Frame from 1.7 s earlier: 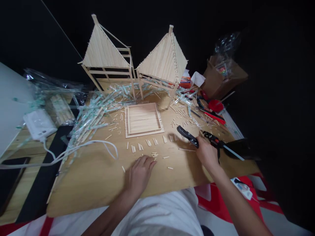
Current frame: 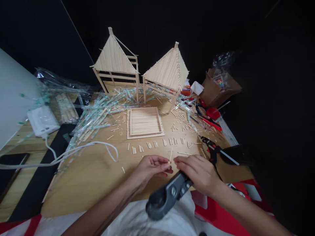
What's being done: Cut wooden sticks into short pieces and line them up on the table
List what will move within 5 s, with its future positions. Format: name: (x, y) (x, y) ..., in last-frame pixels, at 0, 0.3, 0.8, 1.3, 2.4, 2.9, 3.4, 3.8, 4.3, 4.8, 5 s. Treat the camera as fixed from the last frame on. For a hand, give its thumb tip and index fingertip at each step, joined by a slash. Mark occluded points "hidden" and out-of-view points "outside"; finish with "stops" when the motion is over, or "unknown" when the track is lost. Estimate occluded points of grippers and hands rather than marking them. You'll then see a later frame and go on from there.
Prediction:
black hand cutter: (173, 191) (190, 145) (188, 145) (189, 145) (201, 142) (189, 172) (178, 173) (182, 194) (192, 184) (193, 181) (194, 177)
thin wooden stick: (171, 156) (172, 160) (169, 160) (169, 156) (169, 154) (177, 175) (177, 174) (176, 184) (177, 176) (178, 169) (178, 166)
short wooden stick piece: (169, 166) (171, 168) (169, 165) (168, 162) (167, 159) hidden hidden hidden hidden hidden hidden
left hand: (171, 166)/(169, 164) (172, 168)/(171, 167) (170, 164)/(171, 164) (171, 164)/(168, 163) (166, 159)/(151, 161) (161, 171)/(151, 170) (168, 175)/(154, 166) (174, 201)/(164, 185) (190, 182)/(186, 180) (192, 177)/(184, 175) (187, 175)/(176, 170)
right hand: (183, 172)/(175, 169) (173, 159)/(178, 154) (172, 156)/(177, 152) (172, 154)/(177, 152) (194, 155)/(186, 147) (194, 163)/(188, 152) (186, 169)/(179, 159) (191, 201)/(186, 195) (193, 194)/(195, 201) (194, 189)/(196, 199) (195, 184)/(197, 193)

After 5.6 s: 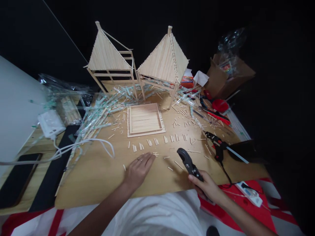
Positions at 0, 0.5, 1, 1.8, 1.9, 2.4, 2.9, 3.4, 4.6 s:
black hand cutter: (190, 165) (190, 164) (178, 161) (176, 148) (175, 148) (170, 150) (163, 148) (161, 149) (182, 148)
thin wooden stick: (179, 165) (179, 165) (174, 163) (166, 159) (166, 159) (165, 165) (163, 166) (162, 167) (154, 158)
left hand: (147, 163)/(155, 157) (150, 163)/(154, 156) (151, 161)/(153, 156) (152, 162)/(157, 159) (152, 163)/(158, 160) (163, 164)/(164, 161) (162, 165)/(164, 167) (162, 168)/(164, 168) (153, 157)/(145, 153)
right hand: (189, 175)/(193, 181) (186, 174)/(192, 179) (184, 169)/(183, 169) (170, 160)/(172, 160) (170, 160)/(172, 160) (168, 164)/(170, 163) (167, 162)/(166, 162) (166, 162)/(167, 162) (179, 157)/(176, 150)

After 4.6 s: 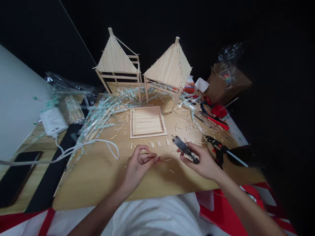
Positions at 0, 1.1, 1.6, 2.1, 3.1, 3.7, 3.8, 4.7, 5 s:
black hand cutter: (186, 150) (176, 177) (177, 192) (181, 167) (176, 162) stops
thin wooden stick: (157, 159) (172, 185) (171, 188) (171, 182) (172, 171) stops
left hand: (157, 158)/(150, 153) (150, 181)/(140, 184) (168, 198)/(158, 189) (156, 170)/(156, 170) (154, 165)/(158, 161) (157, 166)/(156, 157) (157, 166)/(154, 158) (158, 167)/(157, 159) (158, 168)/(157, 163)
right hand: (183, 158)/(179, 152) (182, 168)/(177, 159) (187, 198)/(182, 194) (179, 176)/(182, 180) (176, 171)/(175, 172) stops

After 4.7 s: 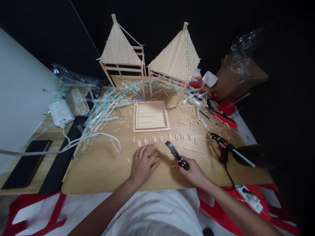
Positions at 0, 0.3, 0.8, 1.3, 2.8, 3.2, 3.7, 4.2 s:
black hand cutter: (178, 156) (178, 156) (173, 156) (169, 153) (159, 152) (157, 151) (154, 147) (154, 146)
thin wooden stick: (174, 167) (174, 167) (174, 167) (174, 167) (164, 167) (163, 165) (161, 163) (160, 162)
left hand: (160, 161)/(159, 153) (159, 162)/(158, 157) (155, 164)/(154, 160) (155, 161)/(157, 158) (164, 168)/(164, 169) (163, 167)/(164, 167) (161, 164)/(162, 166) (161, 163)/(161, 165)
right hand: (178, 166)/(177, 167) (177, 166)/(177, 166) (178, 164)/(177, 161) (178, 161)/(175, 159) (170, 167)/(169, 166) (169, 165)/(167, 164) (165, 163)/(164, 161) (164, 162)/(162, 159)

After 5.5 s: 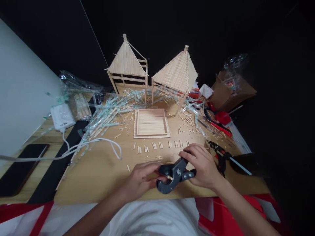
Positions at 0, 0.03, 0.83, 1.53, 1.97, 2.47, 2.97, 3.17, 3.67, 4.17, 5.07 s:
black hand cutter: (177, 173) (177, 173) (181, 177) (185, 193) (201, 199) (214, 142) (216, 131) (222, 129) (206, 129) (204, 118) (194, 118)
thin wooden stick: (170, 178) (170, 178) (174, 183) (176, 193) hidden hidden hidden hidden hidden hidden hidden
short wooden stick piece: hidden hidden hidden hidden hidden (170, 173) (166, 177) (168, 180) hidden hidden (144, 158)
left hand: (164, 179)/(166, 176) (164, 179)/(166, 176) (163, 178)/(174, 176) (184, 198)/(178, 198) (199, 205)/(194, 202) (172, 175)/(167, 176) (169, 180)/(164, 181) (170, 181)/(166, 183) (158, 171)/(163, 171) (155, 169)/(158, 169) (144, 159)/(145, 160)
right hand: (187, 167)/(179, 157) (187, 166)/(179, 157) (189, 166)/(184, 158) (196, 193)/(192, 188) (206, 207)/(206, 206) (222, 143)/(207, 141) (234, 129)/(209, 120) (243, 127)/(216, 116) (224, 127)/(199, 123) (195, 119)/(199, 117) (162, 148)/(159, 143)

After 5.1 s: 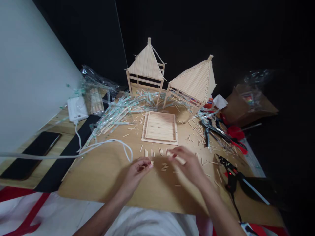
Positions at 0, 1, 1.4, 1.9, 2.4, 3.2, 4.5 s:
short wooden stick piece: (152, 163) (145, 154) stops
left hand: (152, 165)/(152, 166) (144, 160)/(145, 148) (145, 158)/(145, 150) (145, 159)/(144, 148) (137, 149)/(139, 143) stops
right hand: (173, 157)/(169, 151) (148, 158)/(147, 152) (146, 159)/(147, 152) (148, 159)/(149, 153) (155, 156)/(155, 152) (159, 155)/(157, 151) (167, 153)/(167, 156)

